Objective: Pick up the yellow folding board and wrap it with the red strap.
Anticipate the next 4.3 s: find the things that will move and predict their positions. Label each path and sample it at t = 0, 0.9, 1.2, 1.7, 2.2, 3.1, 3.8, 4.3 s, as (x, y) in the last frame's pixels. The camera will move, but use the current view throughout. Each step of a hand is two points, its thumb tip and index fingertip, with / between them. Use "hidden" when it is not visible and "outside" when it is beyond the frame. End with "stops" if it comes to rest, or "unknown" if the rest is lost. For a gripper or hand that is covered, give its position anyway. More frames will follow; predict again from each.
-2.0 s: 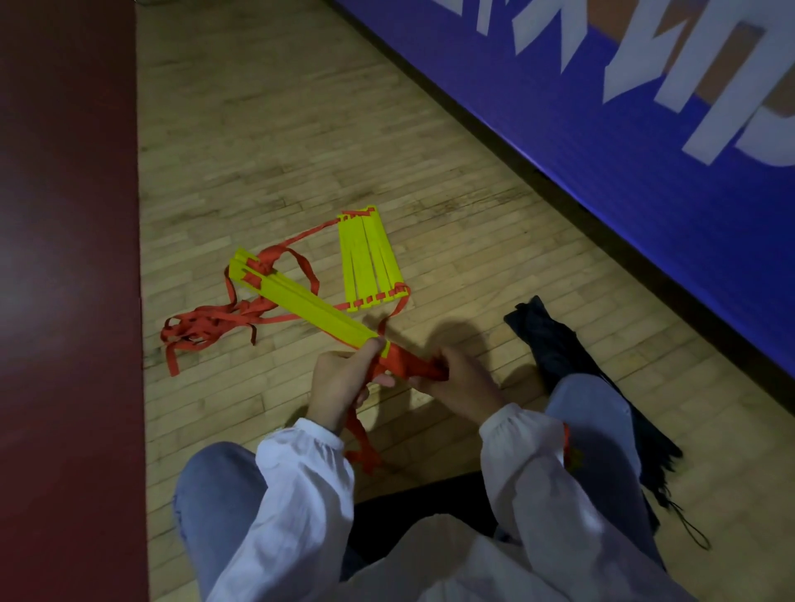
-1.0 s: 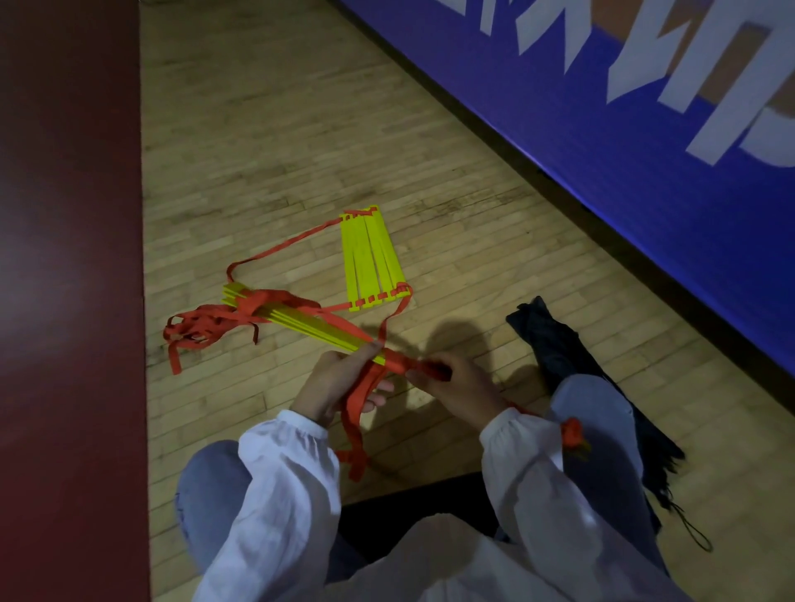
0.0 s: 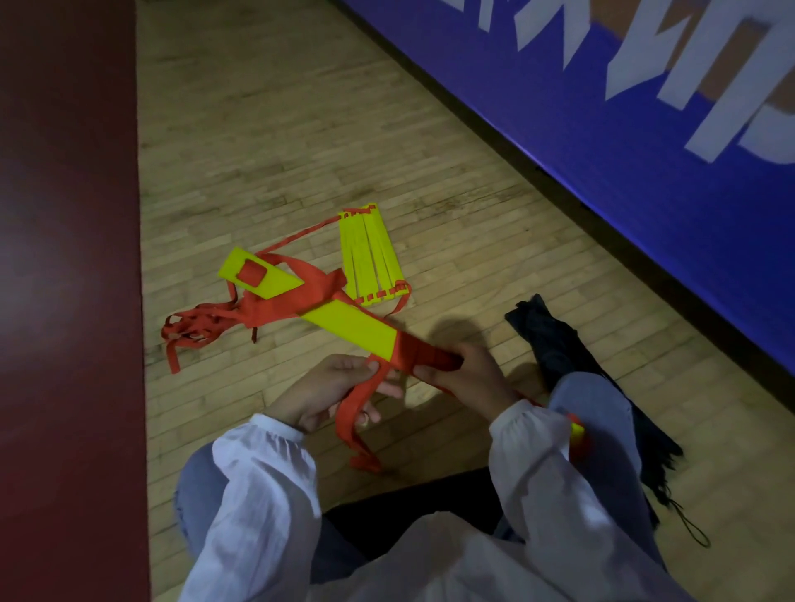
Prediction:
left hand: (380, 363)/(395, 379) (386, 328)/(391, 370) (382, 332)/(392, 378) (389, 337)/(393, 374) (381, 348)/(390, 363) (384, 348)/(399, 372) (384, 334)/(391, 363) (379, 327)/(387, 366)
right hand: (411, 369)/(424, 351) (409, 372)/(430, 357) (408, 382)/(426, 364) (412, 351)/(413, 369) (400, 357)/(410, 360) (418, 365)/(424, 365) (418, 361)/(435, 351) (411, 372)/(426, 359)

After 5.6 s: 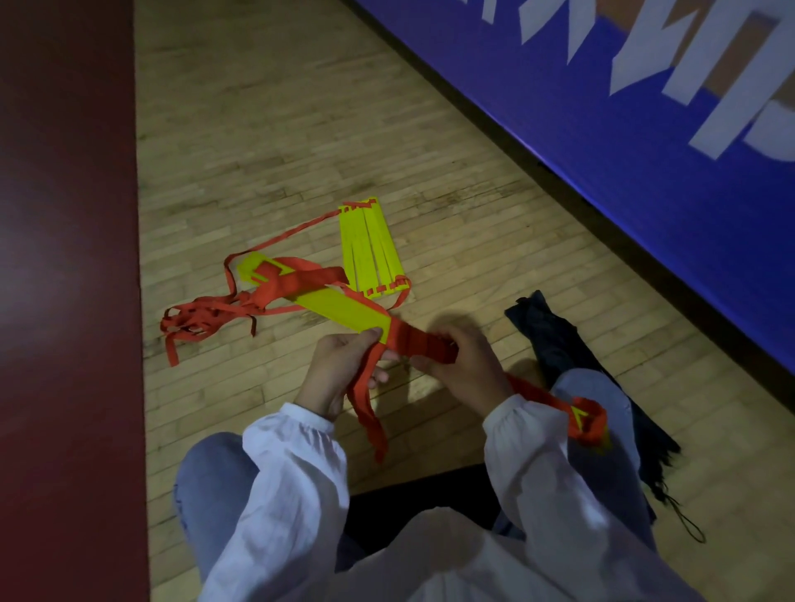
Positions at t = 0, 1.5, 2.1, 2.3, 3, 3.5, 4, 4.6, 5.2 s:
yellow slat bundle with red strap: (419, 343) (421, 348) (422, 356) (423, 356) (424, 351) (421, 361) (428, 356) (438, 347) (434, 358)
left hand: (381, 330)/(394, 356) (367, 303)/(385, 335) (371, 314)/(381, 341) (375, 312)/(383, 338) (382, 322)/(391, 344) (374, 343)/(384, 364) (378, 336)/(393, 361) (380, 329)/(392, 349) (378, 321)/(379, 362)
right hand: (406, 361)/(424, 337) (415, 357)/(432, 346) (418, 333)/(421, 367) (420, 335)/(422, 374) (404, 344)/(420, 343) (415, 344)/(425, 357) (414, 343)/(426, 352) (421, 346)/(445, 348) (410, 359)/(441, 360)

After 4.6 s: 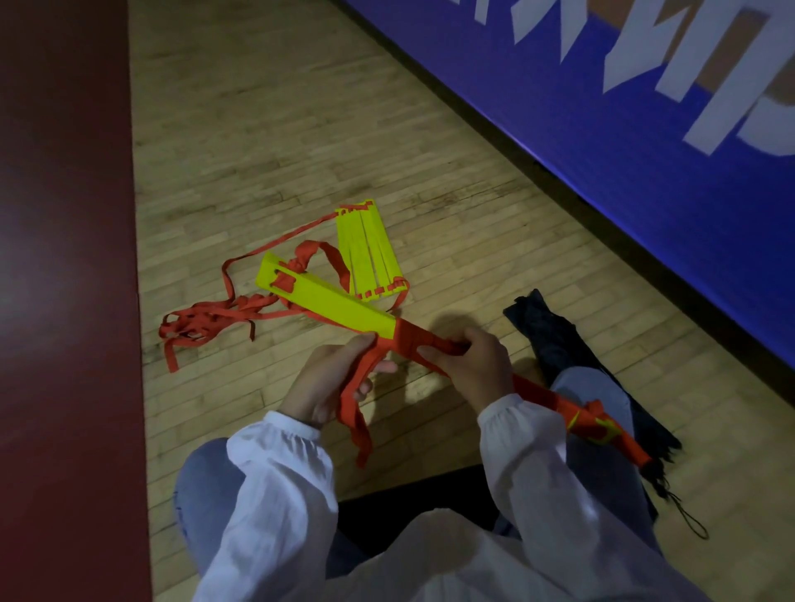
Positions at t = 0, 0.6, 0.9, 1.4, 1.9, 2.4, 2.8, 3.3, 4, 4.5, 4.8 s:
yellow slat bundle with red strap: (435, 349) (430, 360) (429, 369) (431, 366) (427, 365) (429, 368) (438, 360) (432, 360) (432, 372) stops
left hand: (376, 332)/(388, 352) (374, 324)/(376, 364) (373, 327)/(377, 368) (379, 332)/(389, 362) (369, 337)/(377, 356) (369, 341)/(382, 360) (378, 333)/(389, 357) (376, 317)/(383, 352) (374, 327)/(382, 358) stops
right hand: (417, 348)/(442, 349) (407, 361)/(438, 361) (406, 357)/(423, 362) (413, 352)/(418, 359) (403, 373)/(415, 349) (411, 365)/(423, 364) (417, 362)/(433, 358) (410, 369)/(436, 363) (421, 344)/(432, 392) (419, 347)/(438, 374) (412, 353)/(431, 371)

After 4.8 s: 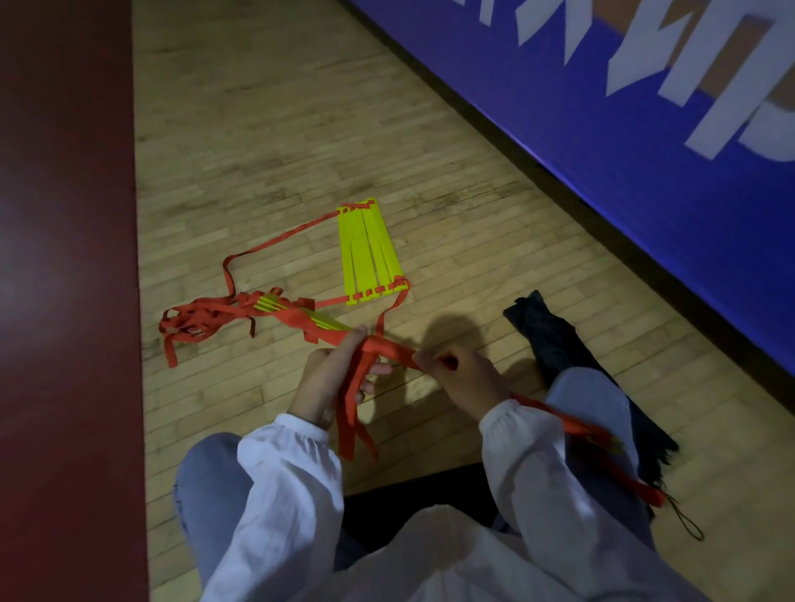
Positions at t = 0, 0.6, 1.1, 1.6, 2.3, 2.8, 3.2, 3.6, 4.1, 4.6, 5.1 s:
yellow slat bundle with red strap: (434, 366) (438, 370) (450, 352) (449, 354) (441, 371) (445, 373) (447, 365) (446, 365) (448, 368) (449, 373) (456, 366)
left hand: (367, 326)/(383, 358) (368, 339)/(380, 361) (372, 325)/(393, 362) (370, 318)/(386, 350) (364, 331)/(372, 362) (370, 336)/(382, 366) (372, 330)/(383, 365) (368, 332)/(379, 360) (366, 341)/(379, 366) (369, 348)/(386, 374) (378, 335)/(398, 369)
right hand: (415, 350)/(433, 369) (424, 355)/(429, 368) (431, 343)/(444, 347) (426, 354)/(450, 349) (420, 350)/(435, 361) (424, 347)/(429, 390) (422, 344)/(430, 370) (416, 357)/(429, 355) (412, 366)/(428, 361) (417, 356)/(428, 370) (420, 361)/(442, 361)

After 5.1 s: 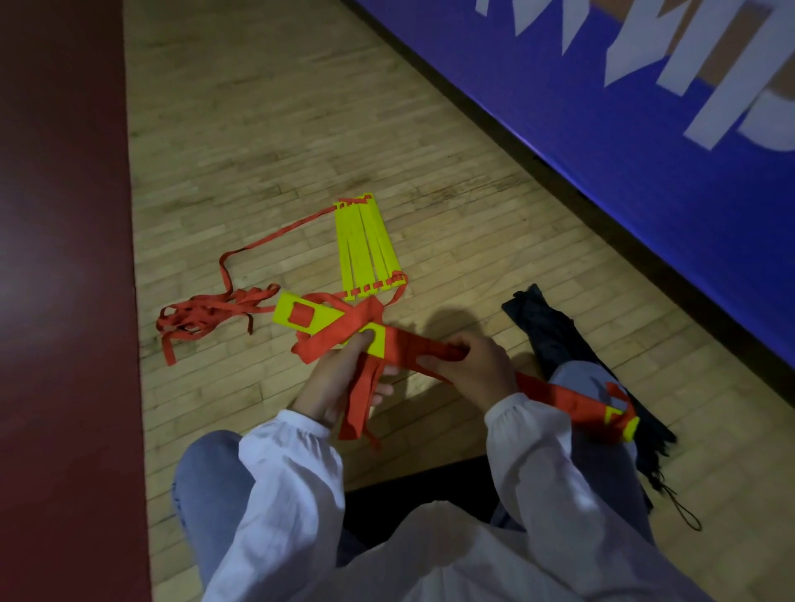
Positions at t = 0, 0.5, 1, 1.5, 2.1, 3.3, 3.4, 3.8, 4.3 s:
yellow slat bundle with red strap: (453, 361) (455, 361) (451, 372) (453, 368) (457, 361) (466, 364) (470, 362) (472, 365) (471, 374)
left hand: (374, 331)/(395, 365) (384, 317)/(390, 351) (368, 330)/(381, 356) (374, 321)/(387, 350) (370, 319)/(382, 349) (376, 332)/(390, 355) (374, 331)/(389, 357) (375, 323)/(386, 352) (372, 324)/(382, 355)
right hand: (417, 357)/(439, 356) (414, 361)/(446, 358) (411, 352)/(433, 364) (422, 338)/(440, 383) (415, 345)/(436, 352) (414, 350)/(430, 345) (415, 347)/(434, 345) (412, 354)/(447, 348) (406, 368)/(436, 359)

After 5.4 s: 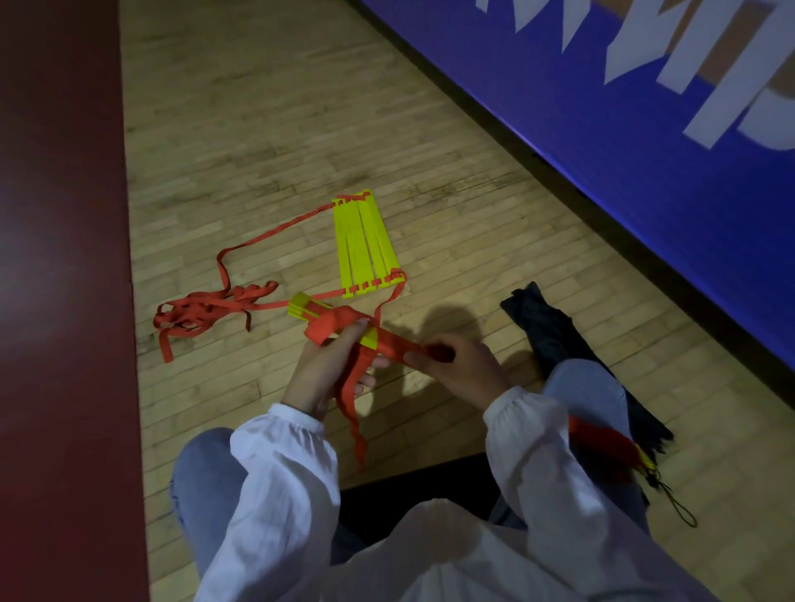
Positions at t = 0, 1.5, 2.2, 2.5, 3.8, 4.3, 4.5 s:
left hand: (367, 316)/(377, 338) (292, 311)/(389, 352) (357, 311)/(376, 350) (359, 307)/(382, 348) (349, 336)/(366, 352) (351, 324)/(365, 345) (349, 318)/(359, 342)
right hand: (404, 352)/(416, 354) (409, 356)/(437, 349) (418, 332)/(433, 356) (419, 331)/(426, 376) (415, 356)/(422, 361) (415, 364)/(431, 352) (415, 369)/(438, 357)

